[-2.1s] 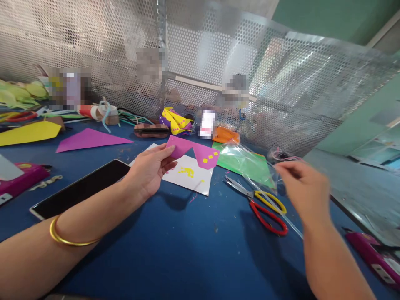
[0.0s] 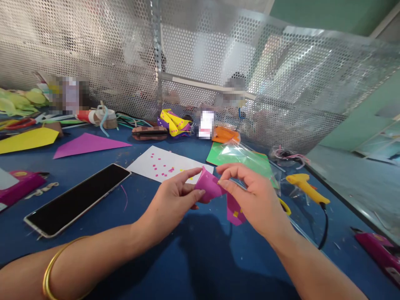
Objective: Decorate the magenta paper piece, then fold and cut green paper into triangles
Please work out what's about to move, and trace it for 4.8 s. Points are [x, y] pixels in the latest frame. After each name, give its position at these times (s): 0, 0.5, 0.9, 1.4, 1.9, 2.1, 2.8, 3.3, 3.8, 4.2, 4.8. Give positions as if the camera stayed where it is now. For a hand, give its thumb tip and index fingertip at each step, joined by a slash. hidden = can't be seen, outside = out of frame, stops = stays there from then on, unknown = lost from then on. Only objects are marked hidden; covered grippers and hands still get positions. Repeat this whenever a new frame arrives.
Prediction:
magenta notched paper piece: [220, 190] [220, 191] [218, 193] [217, 192] [215, 193] [218, 193] [217, 198] [216, 198] stops
small yellow paper square: hidden hidden hidden hidden hidden [215, 185] [210, 187] [210, 185] stops
left hand: [208, 190]/[204, 170] [208, 194]/[199, 189] [208, 192]/[211, 191] [208, 192]/[209, 194] [210, 191]/[210, 194] [209, 191]/[210, 193] [208, 190]/[208, 177] [207, 192]/[207, 176] [209, 192]/[208, 177] [210, 191]/[207, 176] [207, 184]/[207, 180]
right hand: [222, 179]/[222, 184] [218, 182]/[218, 188] [215, 184]/[216, 190] [216, 182]/[215, 189] [214, 186]/[214, 192] [217, 182]/[219, 189] [215, 184]/[216, 190] [215, 184]/[217, 189] [215, 185]/[217, 190] [216, 183]/[217, 177] [213, 187]/[212, 182]

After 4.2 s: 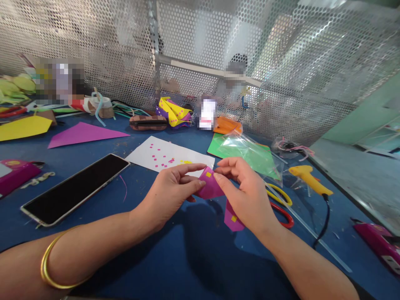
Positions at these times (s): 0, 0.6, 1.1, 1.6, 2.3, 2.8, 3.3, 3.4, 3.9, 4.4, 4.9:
magenta notched paper piece: [218, 189] [216, 191] [217, 193] [217, 192] [223, 199] [220, 200] [223, 196] [222, 197] [215, 202] stops
small yellow paper square: [208, 175] [207, 176] [206, 178] [207, 179] [211, 188] [211, 185] [211, 185] [209, 185] [207, 187] [205, 189] [203, 191]
left hand: [211, 181]/[207, 166] [208, 174]/[207, 170] [204, 175]/[203, 172] [204, 170]/[209, 167] [211, 195]/[206, 193] [211, 193]/[207, 192] [210, 193]/[206, 192] [209, 193]/[206, 192] [207, 196]/[206, 197] [206, 196]/[207, 198] [208, 185]/[209, 187]
right hand: [217, 173]/[218, 167] [213, 177]/[213, 173] [213, 178]/[213, 174] [213, 179]/[213, 175] [215, 184]/[215, 187] [213, 184]/[215, 186] [222, 175]/[217, 176] [219, 181]/[215, 183] [215, 188]/[215, 197] stops

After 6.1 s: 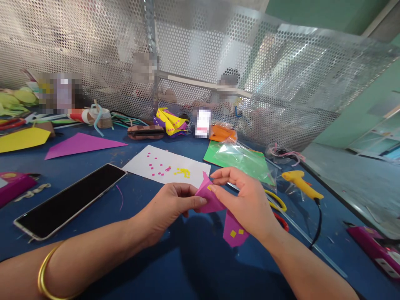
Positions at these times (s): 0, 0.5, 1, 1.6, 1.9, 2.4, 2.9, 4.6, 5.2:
magenta notched paper piece: [220, 204] [217, 186] [211, 173] [207, 184] [204, 184] [205, 184] [205, 184] [210, 174] [210, 175]
yellow hot glue gun: [301, 184] [301, 184] [301, 184] [301, 184] [301, 184] [301, 184] [301, 184] [314, 155] [222, 217]
small yellow paper square: [209, 187] [197, 171] [189, 162] [201, 175] [202, 177] [203, 177] hidden [189, 163] [192, 165]
left hand: [209, 199]/[204, 205] [199, 182]/[197, 187] [191, 175]/[192, 175] [203, 188]/[202, 194] [203, 190]/[201, 197] [202, 193]/[203, 199] [203, 193]/[203, 200] [194, 175]/[193, 178] [196, 176]/[195, 181]
right hand: [213, 186]/[211, 179] [271, 160]/[274, 154] [289, 179]/[297, 183] [209, 180]/[208, 177] [209, 179]/[205, 178] [210, 177]/[206, 181] [210, 178]/[208, 183] [294, 160]/[303, 166] [210, 217]/[213, 210]

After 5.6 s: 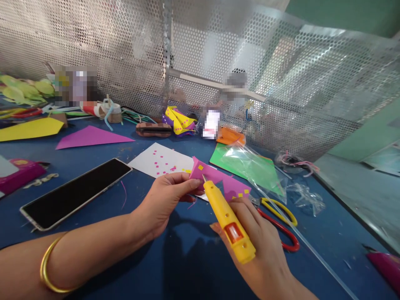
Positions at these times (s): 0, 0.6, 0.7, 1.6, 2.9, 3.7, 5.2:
magenta notched paper piece: [219, 179] [219, 179] [220, 179] [220, 179] [221, 181] [221, 181] [213, 173]
yellow hot glue gun: [228, 221] [229, 220] [230, 220] [231, 221] [231, 220] [231, 221] [298, 173]
small yellow paper square: [201, 167] [201, 168] [201, 168] [201, 168] [201, 169] [202, 170] [193, 161]
left hand: [204, 181]/[204, 186] [204, 182]/[203, 186] [204, 182]/[203, 186] [204, 183]/[203, 186] [204, 183]/[205, 185] [203, 184]/[204, 186] [199, 175]/[197, 176]
right hand: [219, 221]/[223, 217] [220, 220]/[225, 220] [220, 219]/[226, 222] [221, 219]/[225, 223] [220, 220]/[228, 227] [221, 221]/[228, 226] [283, 179]/[285, 176]

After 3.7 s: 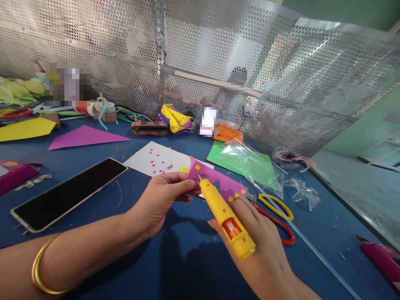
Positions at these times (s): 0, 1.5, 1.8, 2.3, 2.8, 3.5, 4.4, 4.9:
magenta notched paper piece: [217, 178] [209, 170] [206, 165] [203, 161] [198, 153] [188, 146] [187, 148] [206, 178]
yellow hot glue gun: [227, 217] [296, 168] [299, 176] [296, 182] [299, 182] [298, 194] stops
small yellow paper square: [198, 167] [189, 159] [185, 152] [182, 150] [175, 143] [167, 139] [167, 141] [197, 169]
small yellow paper square: hidden hidden hidden hidden hidden hidden [194, 179] [209, 174]
left hand: [199, 181]/[200, 184] [195, 172]/[192, 174] [190, 166]/[187, 167] [187, 163]/[185, 164] [181, 156]/[179, 157] [174, 150]/[173, 152] [176, 153]/[172, 154] [198, 182]/[198, 185]
right hand: [217, 218]/[224, 223] [279, 175]/[281, 171] [294, 185]/[297, 179] [294, 186]/[300, 188] [296, 180]/[302, 177] [193, 171]/[192, 173] [191, 173]/[192, 179] [215, 170]/[214, 177]

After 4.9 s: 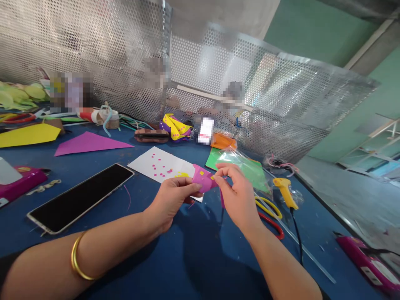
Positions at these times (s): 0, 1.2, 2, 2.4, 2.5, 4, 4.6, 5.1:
magenta notched paper piece: [210, 181] [204, 181] [210, 188] [210, 188] [210, 188] [216, 185] [215, 175] [216, 173]
small yellow paper square: [202, 173] [203, 174] [201, 177] [201, 177] [200, 177] [206, 174] [197, 163] [197, 162]
small yellow paper square: [212, 178] [204, 181] [201, 183] [201, 184] [201, 183] [206, 181] [198, 169] [199, 168]
left hand: [203, 184]/[203, 187] [205, 186]/[204, 189] [206, 184]/[204, 188] [205, 185]/[204, 187] [206, 186]/[205, 189] [208, 188]/[207, 193] [203, 178]/[202, 181] [203, 176]/[202, 179]
right hand: [218, 174]/[217, 180] [208, 181]/[209, 183] [212, 180]/[211, 179] [213, 181]/[212, 179] [213, 181]/[212, 179] [218, 177]/[217, 176] [280, 170]/[284, 168] [283, 194]/[283, 193]

